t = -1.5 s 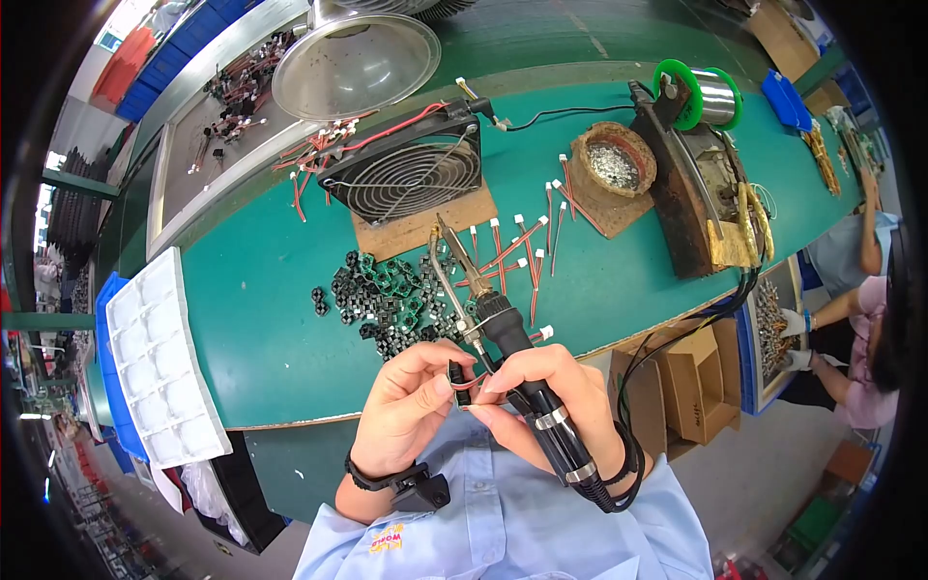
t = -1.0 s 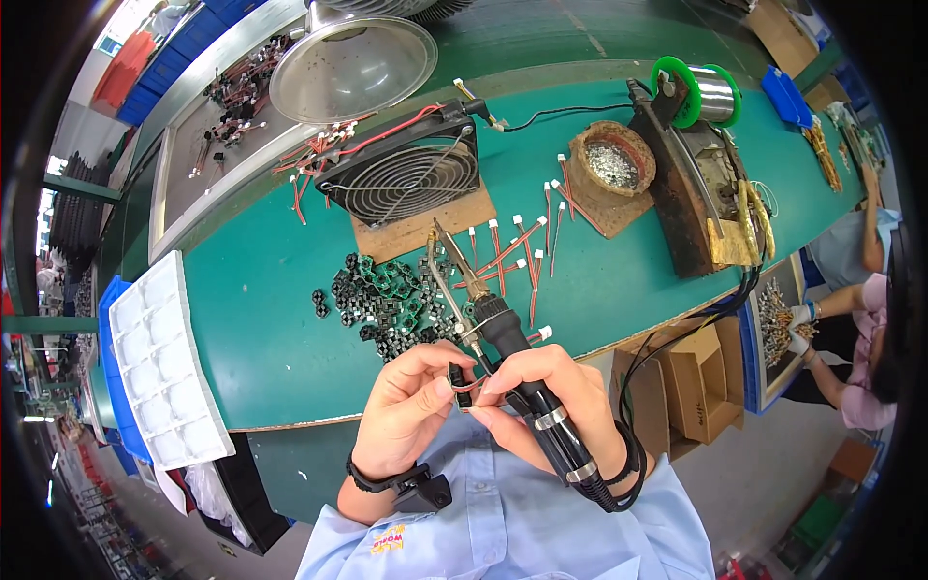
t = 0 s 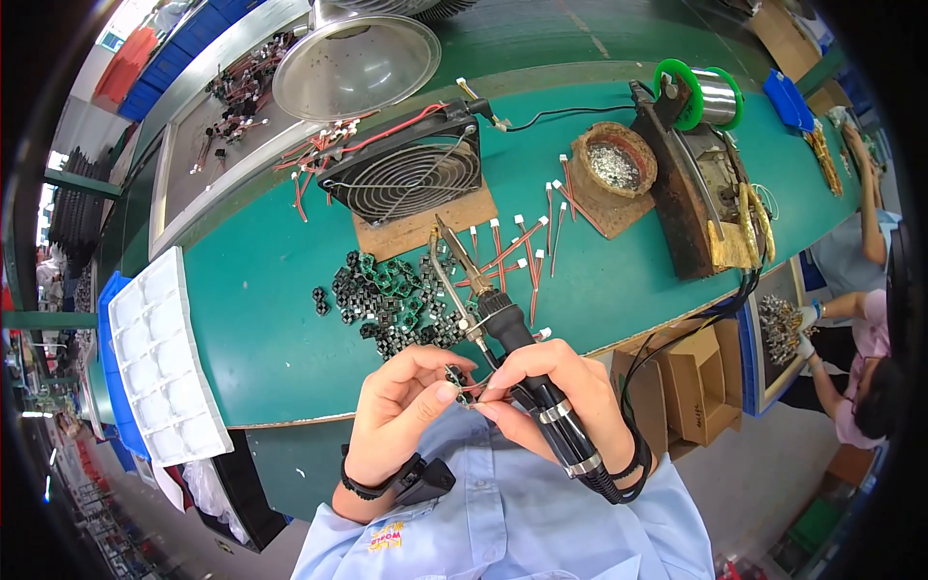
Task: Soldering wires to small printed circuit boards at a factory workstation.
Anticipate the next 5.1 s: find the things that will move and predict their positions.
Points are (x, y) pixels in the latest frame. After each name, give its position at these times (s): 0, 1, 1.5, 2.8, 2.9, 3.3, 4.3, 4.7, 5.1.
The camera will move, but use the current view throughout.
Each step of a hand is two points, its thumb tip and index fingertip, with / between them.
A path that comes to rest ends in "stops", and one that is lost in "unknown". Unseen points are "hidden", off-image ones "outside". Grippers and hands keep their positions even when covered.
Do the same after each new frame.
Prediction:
black soldering iron with solder feed tube: (519, 348) (543, 414) (545, 412) (547, 421) (547, 422) (632, 360) (551, 311) (553, 313) (587, 312)
small green circuit board with red wires: (460, 384) (423, 326) (432, 328) (427, 333) (427, 333) (424, 336) (247, 365) stops
left hand: (453, 389)/(454, 370) (422, 333)/(407, 337) (430, 338)/(412, 338) (428, 343)/(411, 342) (428, 344)/(411, 342) (407, 337)/(411, 335) (239, 378)/(232, 372) (468, 385)/(462, 361) (514, 347)/(513, 326)
right hand: (481, 408)/(504, 376) (535, 455)/(539, 428) (535, 451)/(538, 423) (537, 458)/(536, 437) (537, 459)/(537, 438) (595, 414)/(632, 373) (548, 342)/(536, 326) (534, 348)/(535, 337) (568, 339)/(571, 329)

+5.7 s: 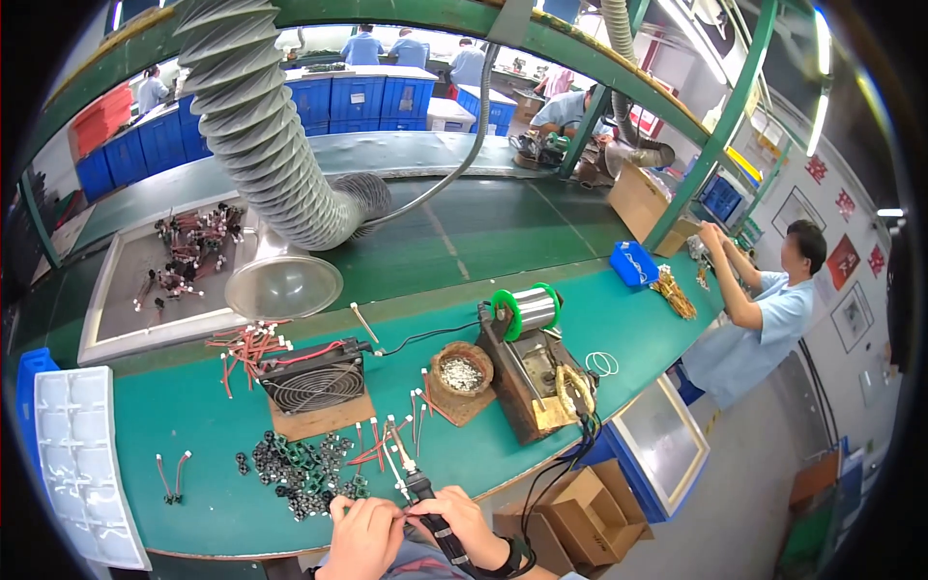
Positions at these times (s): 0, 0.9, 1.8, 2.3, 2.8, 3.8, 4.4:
black soldering iron with solder feed tube: (426, 503) (429, 512) (456, 476) (447, 514) (466, 480) (381, 495) (362, 501)
left hand: (398, 522)/(396, 517) (396, 541)/(394, 534) (433, 526)/(427, 524) (408, 552)/(415, 542) (358, 491)/(353, 477) (341, 537)/(349, 526) (328, 540)/(336, 527)
right hand: (422, 521)/(414, 503) (418, 544)/(416, 521) (458, 517)/(458, 495) (445, 538)/(453, 526) (442, 518)/(465, 493) (368, 542)/(381, 508) (351, 548)/(357, 516)

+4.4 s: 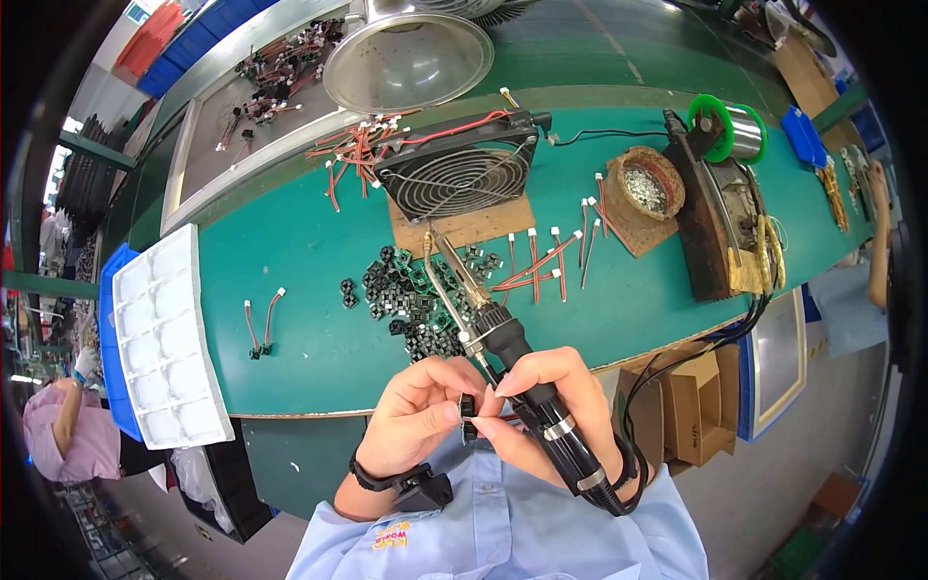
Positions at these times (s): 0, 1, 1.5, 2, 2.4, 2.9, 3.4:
black soldering iron with solder feed tube: (515, 355) (522, 349) (532, 348) (542, 343) (584, 321) (634, 365) (557, 415)
small green circuit board: (468, 416) (477, 413) (484, 415) (487, 415) (483, 396) (470, 342) (466, 341)
red and black wire with white plug: (500, 418) (510, 413) (523, 411) (525, 405) (531, 380) (514, 313) (502, 308)
left hand: (452, 411)/(467, 390) (459, 411)/(477, 391) (469, 417)/(480, 390) (472, 414)/(471, 394) (469, 392)/(463, 376) (455, 341)/(449, 336) (458, 344)/(442, 336)
right hand: (483, 425)/(506, 383) (488, 419)/(513, 379) (502, 418)/(521, 370) (503, 417)/(531, 367) (528, 394)/(570, 339) (598, 425)/(639, 366) (549, 452)/(551, 429)

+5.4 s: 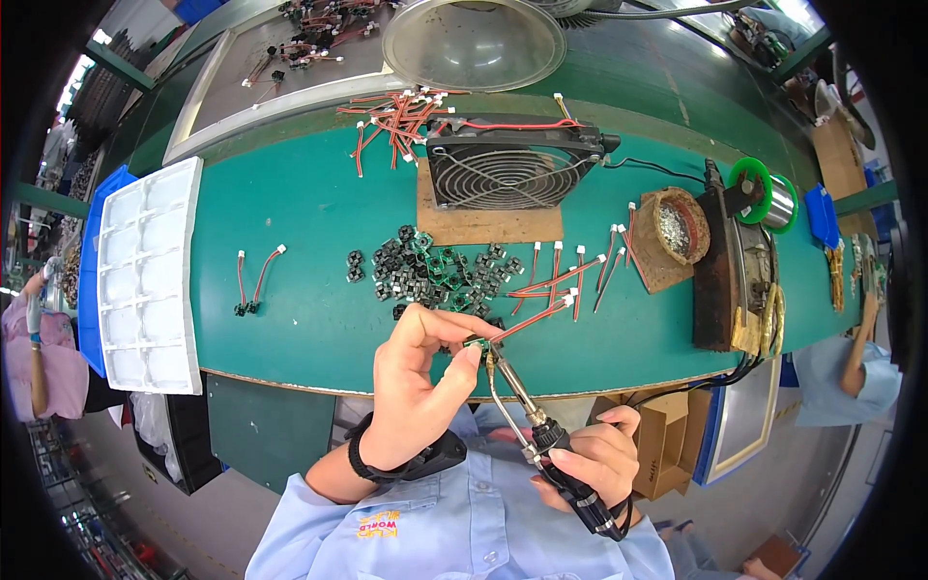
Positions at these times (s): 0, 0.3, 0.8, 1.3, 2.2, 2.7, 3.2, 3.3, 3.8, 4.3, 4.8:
black soldering iron with solder feed tube: (551, 439) (564, 441) (660, 344) (576, 364) (545, 354) (657, 336) (617, 352) (604, 350) (584, 368) (606, 358) (624, 370)
small green circuit board: hidden (477, 344) (438, 351) (398, 349) (394, 355) (422, 354) (488, 379) (488, 380) (485, 386) stops
red and black wire with white plug: hidden (527, 315) (502, 324) (448, 314) (439, 316) (463, 311) (531, 379) (527, 379) (526, 382) (525, 384) (541, 389)
right hand: (532, 472)/(545, 455) (545, 474)/(568, 446) (631, 337)/(647, 323) (554, 369)/(562, 364) (533, 378)/(532, 365) (596, 336)/(636, 340) (551, 406)/(608, 362) (541, 410)/(595, 365) (525, 415)/(554, 395) (536, 410)/(592, 379) (536, 430)/(597, 407)

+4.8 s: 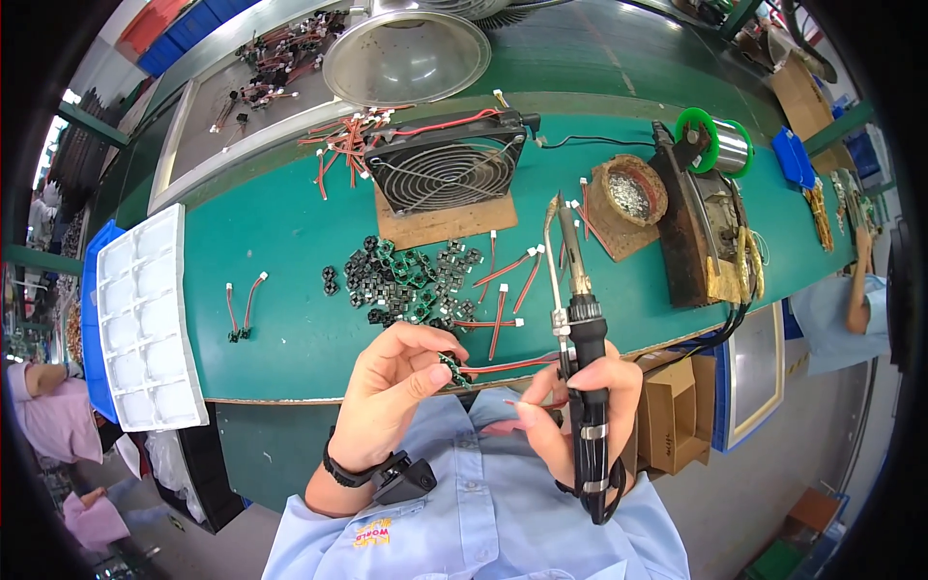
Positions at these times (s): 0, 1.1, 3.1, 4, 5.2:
black soldering iron with solder feed tube: (587, 333) (527, 343) (540, 329) (547, 305) (617, 353)
small green circuit board: (454, 370) (459, 382) (457, 384) (457, 364) (408, 312)
red and black wire with white plug: (510, 365) (484, 372) (494, 364) (495, 338) (418, 278)
red and black wire with white plug: hidden (502, 408) (514, 397) (514, 377) (459, 304)
left hand: (448, 374)/(444, 346) (441, 374)/(459, 357) (447, 386)/(451, 360) (449, 366)/(448, 345) (410, 319)/(397, 318)
right hand: (512, 406)/(563, 373) (473, 412)/(514, 375) (486, 408)/(527, 357) (493, 380)/(537, 333) (652, 407)/(654, 323)

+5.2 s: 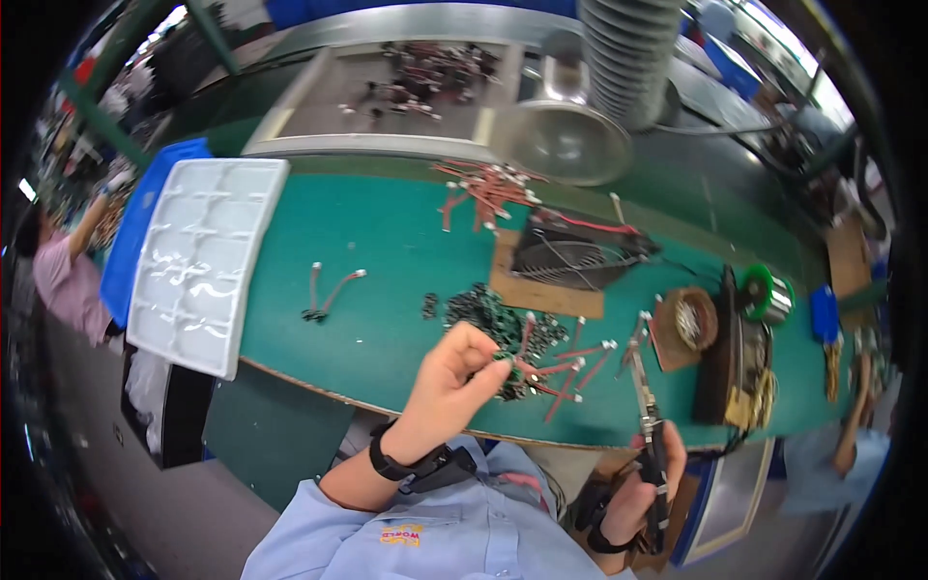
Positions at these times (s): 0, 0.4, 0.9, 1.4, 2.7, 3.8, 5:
black soldering iron with solder feed tube: (652, 442) (577, 472) (570, 470) (571, 472) (570, 483) (601, 402) (627, 392)
small green circuit board: (506, 362) (516, 368) (515, 368) (519, 371) (525, 377) (354, 315) (352, 312)
red and black wire with white plug: (525, 338) (536, 338) (530, 336) (536, 339) (543, 341) (364, 292) (359, 282)
red and black wire with white plug: (551, 370) (559, 372) (557, 370) (559, 372) (569, 375) (389, 298) (383, 292)
left hand: (506, 369)/(495, 364) (509, 372)/(501, 363) (510, 376)/(500, 369) (515, 380)/(502, 371) (517, 382)/(506, 375) (339, 318)/(338, 310) (498, 428)/(504, 414)
right hand: (671, 487)/(683, 428) (550, 510)/(587, 474) (545, 503)/(575, 472) (547, 504)/(574, 476) (544, 514)/(576, 485) (566, 415)/(584, 411) (570, 408)/(605, 411)

